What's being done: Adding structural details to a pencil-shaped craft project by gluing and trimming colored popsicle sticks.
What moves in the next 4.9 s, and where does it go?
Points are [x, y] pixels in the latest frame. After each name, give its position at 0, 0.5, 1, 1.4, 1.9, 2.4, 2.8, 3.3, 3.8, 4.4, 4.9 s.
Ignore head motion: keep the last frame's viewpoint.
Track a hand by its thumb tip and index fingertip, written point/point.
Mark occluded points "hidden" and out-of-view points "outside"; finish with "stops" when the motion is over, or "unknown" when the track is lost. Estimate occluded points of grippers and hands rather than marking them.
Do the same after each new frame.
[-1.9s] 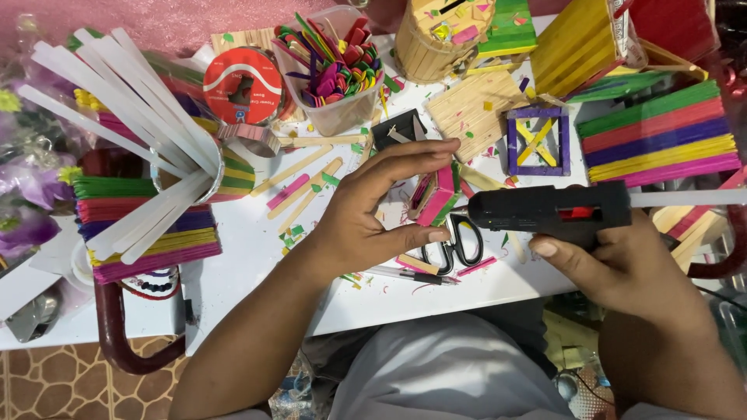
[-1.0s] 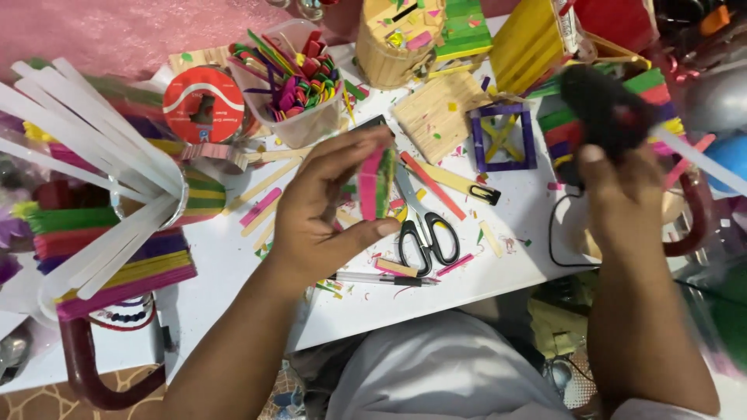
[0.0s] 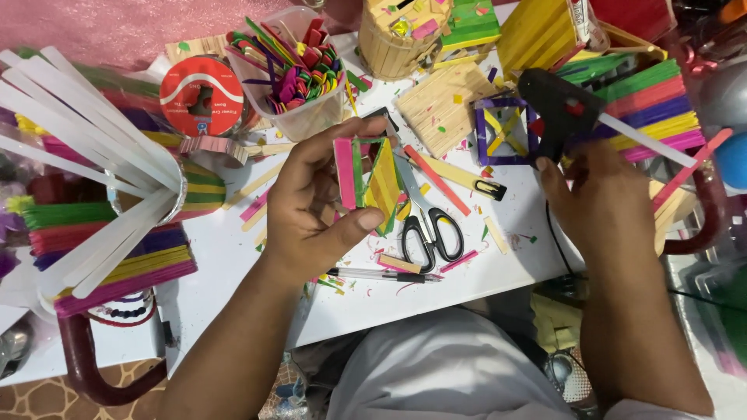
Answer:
pencil-shaped popsicle stick craft: [370, 181] [347, 179] [368, 200] [404, 217] stops
long red popsicle stick: [437, 180] [437, 180] [444, 163] [398, 183] [362, 187] [357, 196] [352, 195] [338, 201] [332, 202] [313, 210] [314, 211]
left hand: [375, 214]/[355, 132] [318, 179]/[337, 107] [355, 186]/[382, 135] [398, 201]/[415, 160] [397, 197]/[418, 155] [398, 197]/[415, 154] [398, 195]/[419, 158] stops
right hand: [544, 168]/[571, 162] [453, 203]/[460, 183] [481, 200]/[476, 181] [488, 185]/[471, 172] [476, 182]/[458, 175] [470, 186]/[455, 176] [472, 183]/[444, 179] [463, 190]/[442, 176] [459, 187]/[438, 177] [459, 190]/[432, 179] [454, 188]/[427, 175]

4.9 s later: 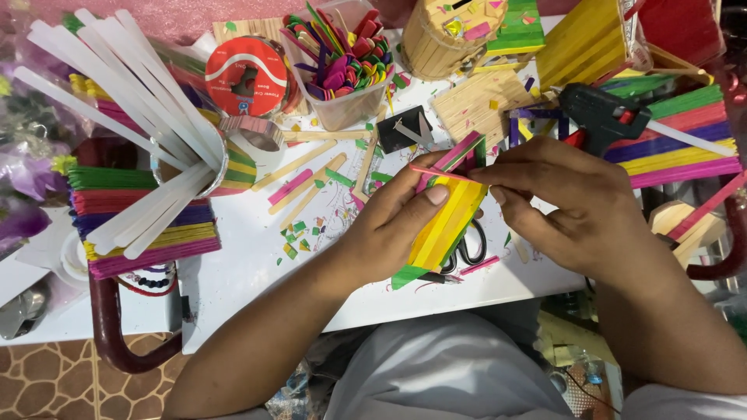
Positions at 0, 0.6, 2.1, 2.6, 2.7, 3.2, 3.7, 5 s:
pencil-shaped popsicle stick craft: [442, 215] [442, 216] [442, 215] [443, 215] [443, 216] [444, 215] [466, 208] [481, 188]
long red popsicle stick: [455, 176] [456, 176] [455, 173] [456, 172] [456, 173] [480, 178] [487, 185] [453, 172]
left hand: [442, 188]/[465, 160] [441, 190]/[464, 157] [442, 183]/[460, 149] [442, 184]/[463, 152] [442, 186]/[464, 150] [436, 194]/[462, 147] [466, 239]/[464, 168] [417, 202]/[446, 154]
right hand: [500, 189]/[475, 173] [500, 191]/[476, 174] [499, 181]/[465, 165] [500, 183]/[467, 165] [502, 186]/[468, 165] [494, 202]/[481, 164] [583, 164]/[619, 155] [511, 175]/[489, 157]

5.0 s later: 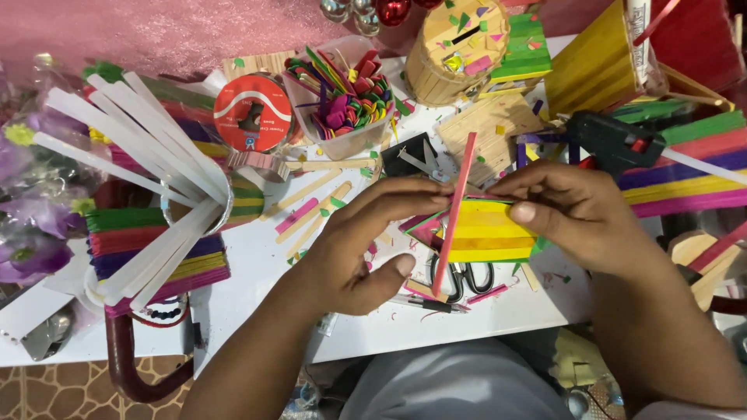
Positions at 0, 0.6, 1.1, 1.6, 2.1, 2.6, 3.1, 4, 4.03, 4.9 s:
pencil-shaped popsicle stick craft: [482, 230] [473, 213] [474, 216] [473, 217] [466, 201] [447, 213] [481, 180] [503, 285] stops
long red popsicle stick: [454, 213] [439, 194] [436, 192] [437, 193] [449, 159] [437, 158] [464, 118] [516, 204] [518, 206] [522, 212]
left hand: [412, 256]/[443, 204] [428, 207]/[436, 190] [427, 204]/[434, 191] [427, 206]/[434, 190] [436, 216]/[417, 159] [404, 183]/[410, 168] [454, 241]/[460, 225] [467, 304]/[500, 274] [468, 304]/[501, 275] [464, 284]/[503, 273]
right hand: [516, 211]/[494, 190] [505, 212]/[486, 185] [501, 211]/[483, 188] [500, 212]/[483, 188] [500, 204]/[488, 167] [472, 234]/[464, 184] [517, 185]/[504, 147] [550, 239]/[519, 192] [548, 240]/[517, 194] [535, 248]/[514, 206]

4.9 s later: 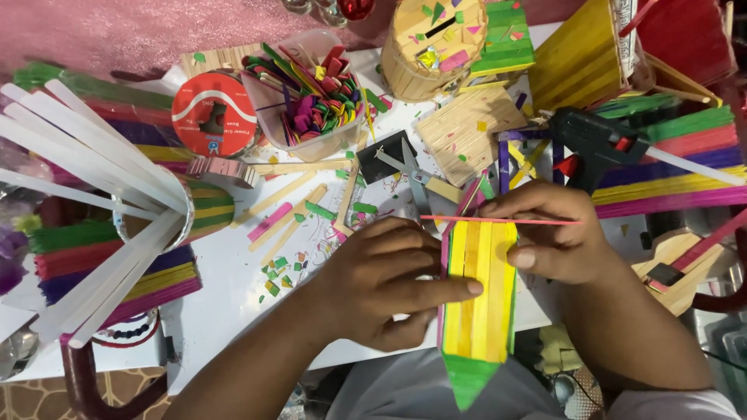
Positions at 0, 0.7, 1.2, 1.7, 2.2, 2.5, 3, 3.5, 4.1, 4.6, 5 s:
pencil-shaped popsicle stick craft: [479, 292] [437, 268] [436, 265] [423, 256] [399, 272] [393, 276] [398, 274] [403, 273] [407, 277] [412, 276] [412, 240]
long red popsicle stick: [500, 219] [467, 240] [464, 236] [452, 230] [443, 252] [441, 250] [443, 253] [448, 247] [452, 259] [454, 239] [434, 201]
left hand: [437, 301]/[477, 289] [435, 253]/[438, 229] [429, 247]/[435, 230] [424, 248]/[410, 203] [424, 256]/[428, 194] [428, 254]/[429, 194] [422, 251]/[427, 189] [420, 241]/[421, 177] [420, 246]/[424, 181] [418, 235]/[418, 175] [397, 215]/[374, 156]
right hand: [515, 254]/[494, 209] [473, 265]/[459, 235] [471, 252]/[467, 226] [543, 244]/[493, 179] [445, 243]/[443, 220] [443, 238]/[439, 235] [487, 210]/[486, 208] [507, 191]/[493, 175] [522, 186]/[517, 202] [482, 205]/[478, 168] [462, 252]/[441, 242]

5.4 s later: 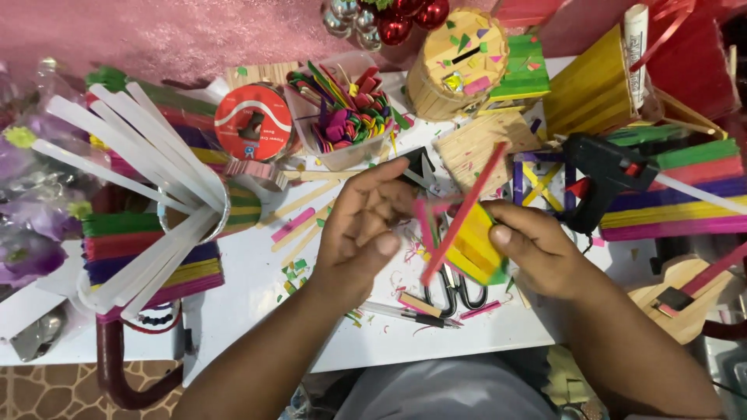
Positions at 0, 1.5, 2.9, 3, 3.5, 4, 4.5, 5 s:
pencil-shaped popsicle stick craft: [467, 241] [475, 210] [353, 392] [334, 380] [363, 310] [387, 292] [387, 293] [375, 286]
long red popsicle stick: [463, 213] [425, 190] [375, 363] [359, 349] [391, 272] [400, 245] stops
small green stick piece: hidden hidden [383, 219] [383, 219] [427, 190] [399, 242] [401, 233] [429, 211]
left hand: [395, 238]/[400, 165] [393, 218]/[394, 193] [361, 339]/[380, 332] [346, 326]/[365, 318] [377, 237]/[395, 223] [406, 206]/[414, 201] [401, 205]/[410, 201] [392, 203]/[400, 196]
right hand: [496, 233]/[469, 225] [560, 202]/[531, 174] [435, 206]/[429, 197] [418, 221]/[414, 214] [434, 198]/[432, 196] [413, 244]/[402, 238] [421, 240]/[405, 227] [450, 218]/[439, 201]

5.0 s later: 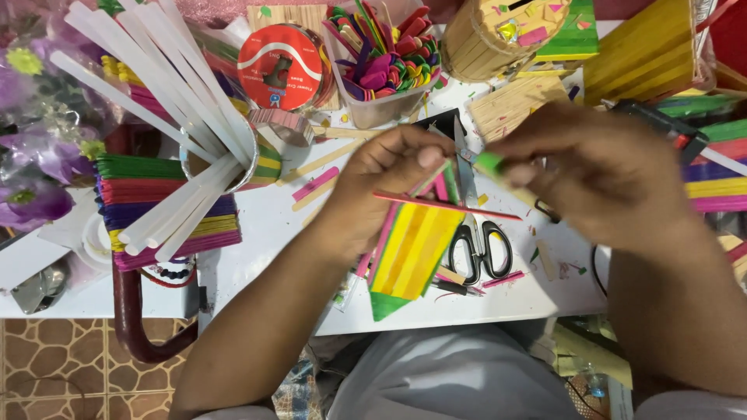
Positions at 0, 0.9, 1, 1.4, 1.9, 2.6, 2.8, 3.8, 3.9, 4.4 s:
pencil-shaped popsicle stick craft: [413, 245] [341, 239] [339, 235] [311, 233] [306, 251] [337, 218] [309, 222] [382, 250] [397, 254] [416, 254]
long red popsicle stick: [447, 207] [348, 243] [348, 234] [320, 250] [313, 277] [349, 166] [313, 186] [412, 219] [432, 225] [435, 218]
small green stick piece: [489, 162] [437, 192] [437, 192] [437, 192] [437, 192] [437, 192] [437, 192] [437, 192] hidden hidden
short pink stick piece: [315, 183] hidden hidden hidden [333, 170] [408, 168] [432, 167] [525, 128] [489, 174] [432, 204]
left hand: [438, 157]/[446, 151] [284, 188]/[305, 141] [285, 181]/[305, 137] [236, 192]/[266, 142] [270, 214]/[275, 168] [299, 112]/[308, 108] [239, 136]/[250, 110] [406, 161]/[406, 161] [430, 173]/[431, 167] [449, 171]/[446, 170]
right hand: [508, 172]/[499, 152] [463, 186]/[437, 170] [416, 202]/[408, 194] [401, 199]/[392, 187] [351, 174]/[354, 162] [390, 181]/[371, 163] [458, 177]/[458, 176] [531, 145]/[534, 143] [517, 180]/[518, 168] [477, 215]/[457, 212]

